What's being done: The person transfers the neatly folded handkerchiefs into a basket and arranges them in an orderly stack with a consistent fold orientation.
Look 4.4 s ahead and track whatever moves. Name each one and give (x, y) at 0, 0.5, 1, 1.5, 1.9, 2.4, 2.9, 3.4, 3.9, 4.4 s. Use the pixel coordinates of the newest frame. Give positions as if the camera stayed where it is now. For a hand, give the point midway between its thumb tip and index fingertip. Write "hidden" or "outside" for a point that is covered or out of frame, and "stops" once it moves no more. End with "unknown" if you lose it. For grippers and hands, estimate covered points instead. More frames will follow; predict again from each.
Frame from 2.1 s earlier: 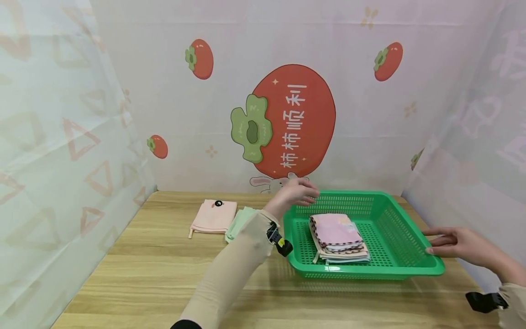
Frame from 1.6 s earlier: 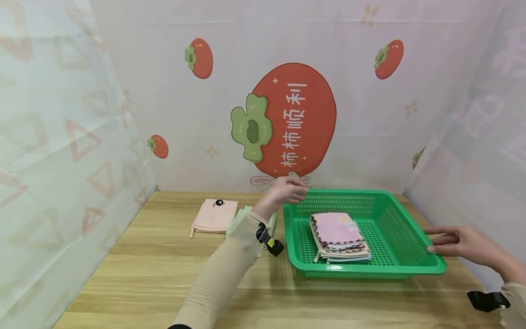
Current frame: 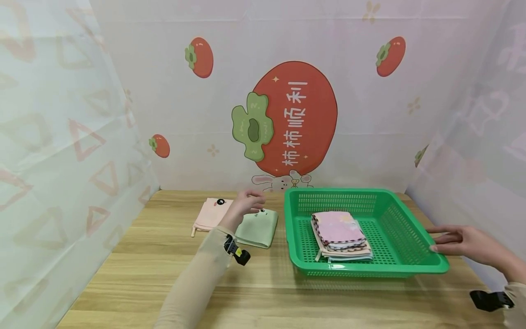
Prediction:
left hand: (264, 199) (251, 202) (237, 203) (225, 205) (217, 206) (208, 208) (202, 209) (201, 212) stops

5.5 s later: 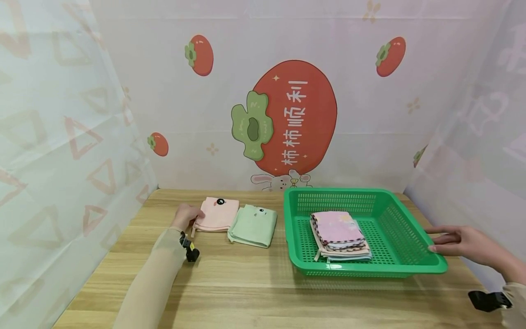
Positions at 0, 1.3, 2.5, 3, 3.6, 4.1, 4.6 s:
folded pink handkerchief with a black emblem: (217, 214) (215, 213) (213, 213) (212, 213) (211, 211) stops
left hand: (197, 216) (198, 214) (198, 213) (197, 211) (196, 209) (195, 208) (192, 206)

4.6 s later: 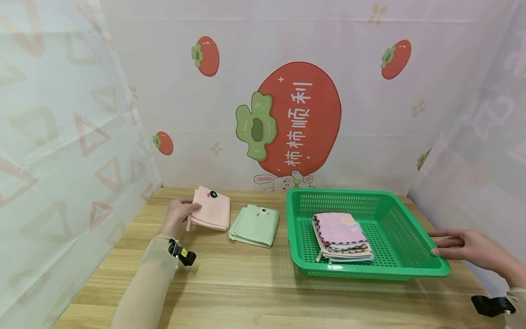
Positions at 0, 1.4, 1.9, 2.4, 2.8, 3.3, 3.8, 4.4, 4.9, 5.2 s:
folded pink handkerchief with a black emblem: (210, 208) (207, 202) (210, 199) (214, 198) (218, 198) (225, 196) (233, 194) (242, 193) (250, 192) (255, 193)
left hand: (196, 204) (192, 197) (196, 195) (200, 194) (205, 192) (213, 191) (221, 189) (230, 188) (239, 187) (245, 186)

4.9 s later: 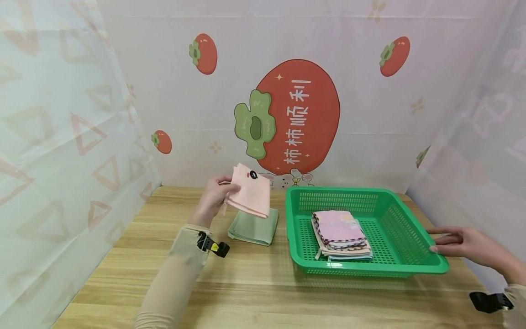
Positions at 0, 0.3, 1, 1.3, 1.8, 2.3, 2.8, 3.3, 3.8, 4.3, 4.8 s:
folded pink handkerchief with a black emblem: (249, 191) (254, 191) (265, 191) (269, 192) (276, 191) (282, 192) (290, 192) (301, 194) (310, 197) (318, 199) (325, 202)
left hand: (238, 185) (244, 185) (253, 185) (256, 187) (263, 185) (271, 185) (279, 185) (291, 186) (301, 189) (310, 191) (316, 193)

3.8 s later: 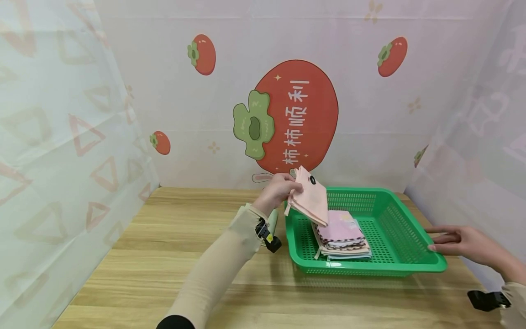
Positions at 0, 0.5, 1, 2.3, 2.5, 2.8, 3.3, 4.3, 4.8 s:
folded pink handkerchief with a black emblem: (309, 196) (317, 199) (324, 202) (338, 209) (340, 210) (344, 212) (347, 215) (348, 215) (354, 215)
left hand: (300, 189) (309, 191) (315, 193) (330, 200) (333, 202) (340, 204) (344, 208) (344, 206) (348, 207)

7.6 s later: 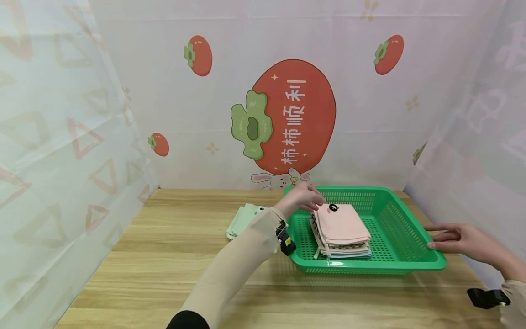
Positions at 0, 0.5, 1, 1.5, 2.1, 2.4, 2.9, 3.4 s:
left hand: (326, 202) (324, 202) (318, 201) (309, 200) (293, 197) (287, 198) (273, 202) (262, 205)

